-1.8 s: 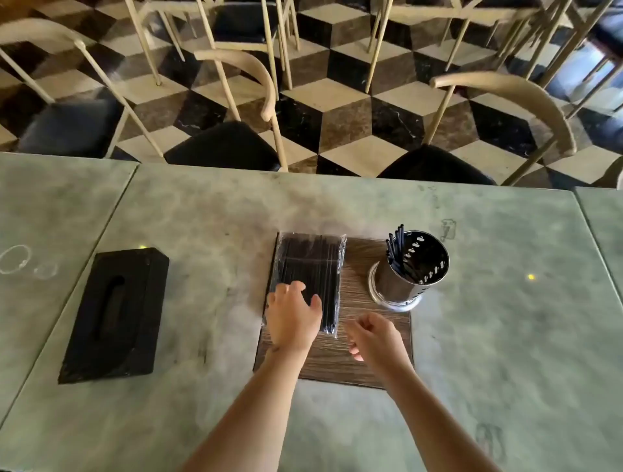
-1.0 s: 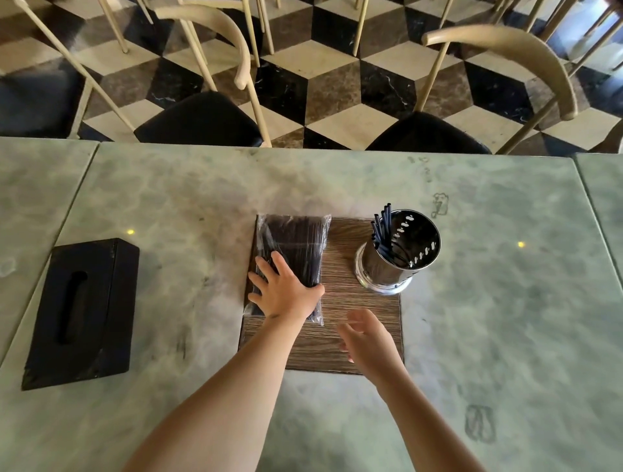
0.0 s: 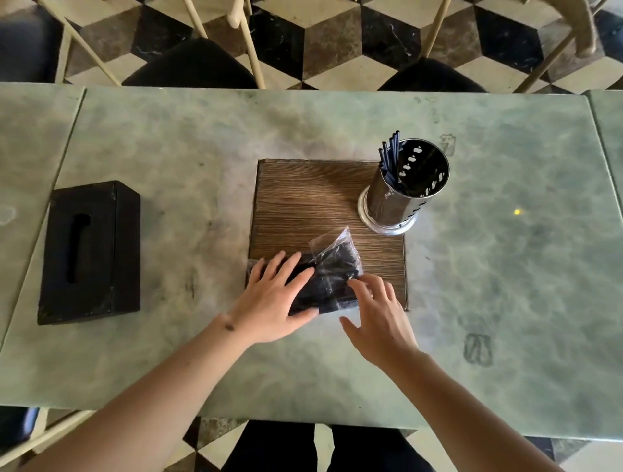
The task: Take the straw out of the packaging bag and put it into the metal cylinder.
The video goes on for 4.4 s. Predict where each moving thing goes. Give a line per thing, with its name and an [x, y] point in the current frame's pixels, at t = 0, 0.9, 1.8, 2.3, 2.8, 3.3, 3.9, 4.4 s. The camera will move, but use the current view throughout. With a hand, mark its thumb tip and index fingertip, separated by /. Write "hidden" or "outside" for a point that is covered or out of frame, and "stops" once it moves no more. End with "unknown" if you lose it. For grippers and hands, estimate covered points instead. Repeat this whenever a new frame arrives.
clear plastic bag of black straws: [310, 280] [309, 279] [313, 286] [315, 286] [318, 270] stops
left hand: [314, 310]/[308, 271] [308, 285]/[302, 258] [312, 290]/[307, 264] [315, 284]/[313, 258] [315, 264]/[308, 236] [313, 265]/[307, 241] stops
right hand: [341, 318]/[351, 281] [376, 294]/[376, 296] [378, 294]/[377, 288] [373, 279]/[364, 283] [362, 272]/[377, 256] [348, 276]/[350, 245] [341, 275]/[341, 256] [358, 268]/[355, 257]

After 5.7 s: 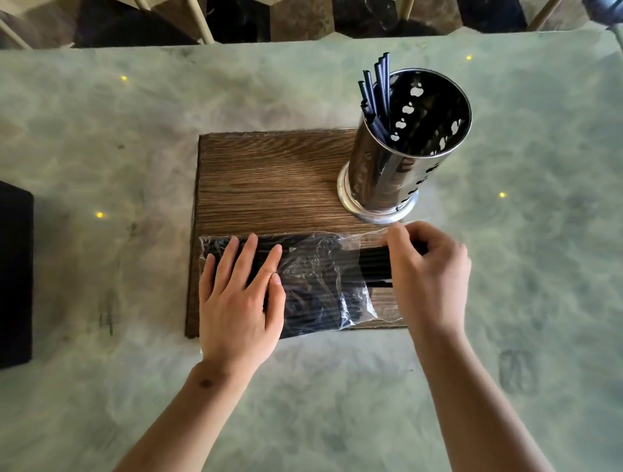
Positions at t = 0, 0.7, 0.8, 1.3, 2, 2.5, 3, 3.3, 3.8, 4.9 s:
bunch of black straws: [365, 265] [356, 251] [372, 244] [449, 207] [407, 258] [355, 245] [445, 41] [449, 88] [390, 116] [378, 123]
right hand: [394, 236]/[391, 257] [361, 226]/[345, 228] [380, 218]/[356, 225] [446, 150]/[443, 206] [373, 231]/[370, 261] [322, 239]/[351, 261] [395, 6]/[419, 49] [407, 66]/[428, 119] [365, 107]/[400, 129] [331, 152]/[395, 152]

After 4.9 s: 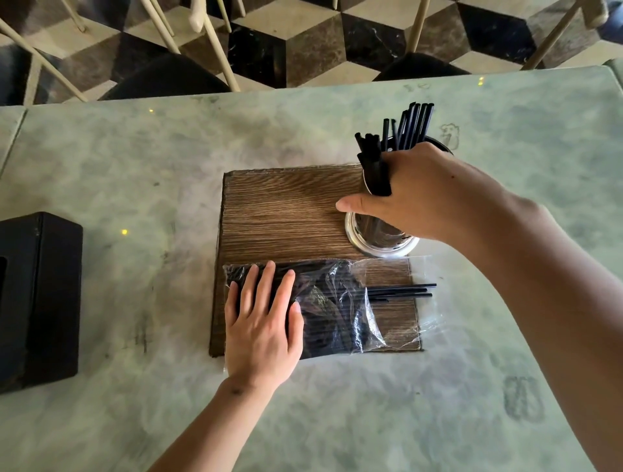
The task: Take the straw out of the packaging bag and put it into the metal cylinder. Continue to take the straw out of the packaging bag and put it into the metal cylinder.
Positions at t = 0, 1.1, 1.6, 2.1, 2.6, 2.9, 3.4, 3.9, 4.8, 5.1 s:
bunch of black straws: hidden hidden hidden hidden hidden hidden hidden [345, 294] [353, 282] [353, 279]
right hand: [337, 198]/[394, 196] [415, 312]/[405, 292] [363, 306]/[361, 274] [386, 287]/[360, 266] [377, 298]/[367, 276] [351, 283]/[361, 298] [319, 290]/[345, 311] [353, 267]/[360, 291] [375, 256]/[361, 274] [346, 259]/[349, 284]

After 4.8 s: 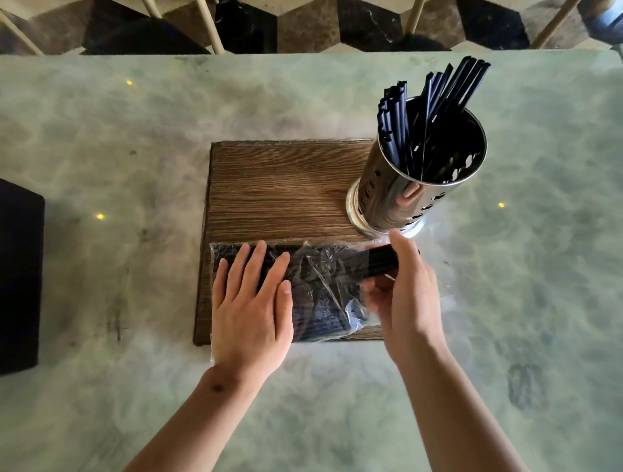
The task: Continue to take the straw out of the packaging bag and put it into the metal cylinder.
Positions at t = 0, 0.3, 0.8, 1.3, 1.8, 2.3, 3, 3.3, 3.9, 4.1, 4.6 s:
perforated metal cylinder: [416, 171] [416, 171] [416, 171] [416, 171] [416, 171] [416, 171] [416, 171] [416, 171] [416, 171] [424, 171] [370, 174]
bunch of black straws: [358, 265] [360, 260] [433, 245] [439, 220] [428, 254] [407, 219] [386, 142] [433, 158] [426, 163] [408, 163] [346, 167]
right hand: [384, 236]/[367, 256] [351, 238]/[356, 266] [430, 222]/[411, 246] [431, 184]/[437, 209] [416, 233]/[420, 245] [384, 221]/[390, 219] [388, 122]/[370, 115] [425, 125]/[421, 135] [408, 136]/[435, 168] [384, 156]/[416, 171] [333, 163]/[358, 173]

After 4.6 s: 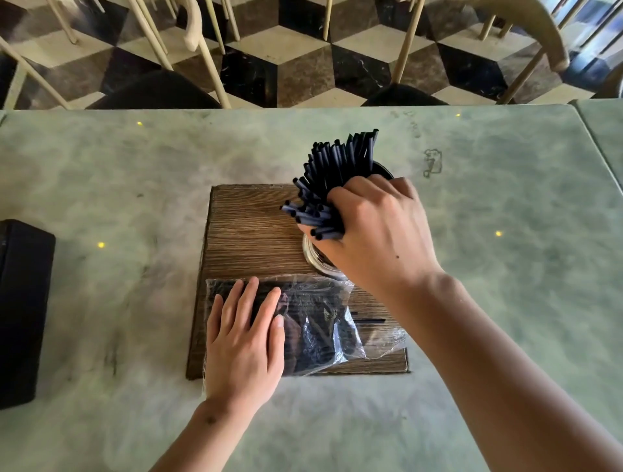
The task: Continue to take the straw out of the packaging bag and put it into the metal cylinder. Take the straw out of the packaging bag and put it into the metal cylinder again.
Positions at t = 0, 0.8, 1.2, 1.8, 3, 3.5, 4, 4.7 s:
bunch of black straws: hidden hidden hidden hidden [324, 311] [332, 311] [344, 317] [342, 303]
right hand: [314, 213]/[337, 220] [377, 311]/[374, 294] [347, 317]/[346, 314] [316, 329]/[315, 282] [329, 322]/[338, 290] [348, 322]/[349, 310] [368, 300]/[351, 308] [326, 296]/[335, 272]

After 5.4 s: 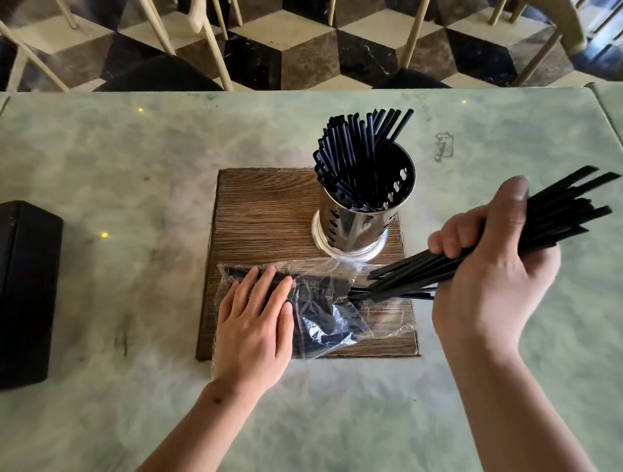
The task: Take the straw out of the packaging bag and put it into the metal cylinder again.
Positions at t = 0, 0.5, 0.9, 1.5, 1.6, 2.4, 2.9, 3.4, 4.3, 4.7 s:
clear plastic bag of black straws: [298, 310] [298, 311] [298, 311] [298, 311] [298, 310] [283, 306] [283, 306] [301, 311] stops
bunch of black straws: [482, 243] [452, 253] [439, 281] [452, 208] [453, 194] [433, 216] [423, 274] [470, 165] [381, 170] [358, 182]
left hand: [282, 299]/[282, 278] [281, 300]/[281, 280] [281, 300]/[281, 280] [282, 300]/[282, 282] [282, 299]/[283, 281] [344, 245]/[379, 288] [372, 281]/[382, 281] [278, 274]/[284, 267] [297, 298]/[291, 271] [295, 298]/[290, 273]
right hand: [512, 186]/[483, 243] [429, 209]/[427, 251] [427, 238]/[424, 243] [447, 124]/[466, 183] [447, 107]/[471, 169] [444, 121]/[458, 177] [446, 207]/[429, 228] [476, 51]/[471, 118] [356, 137]/[357, 163] [328, 176]/[351, 167]

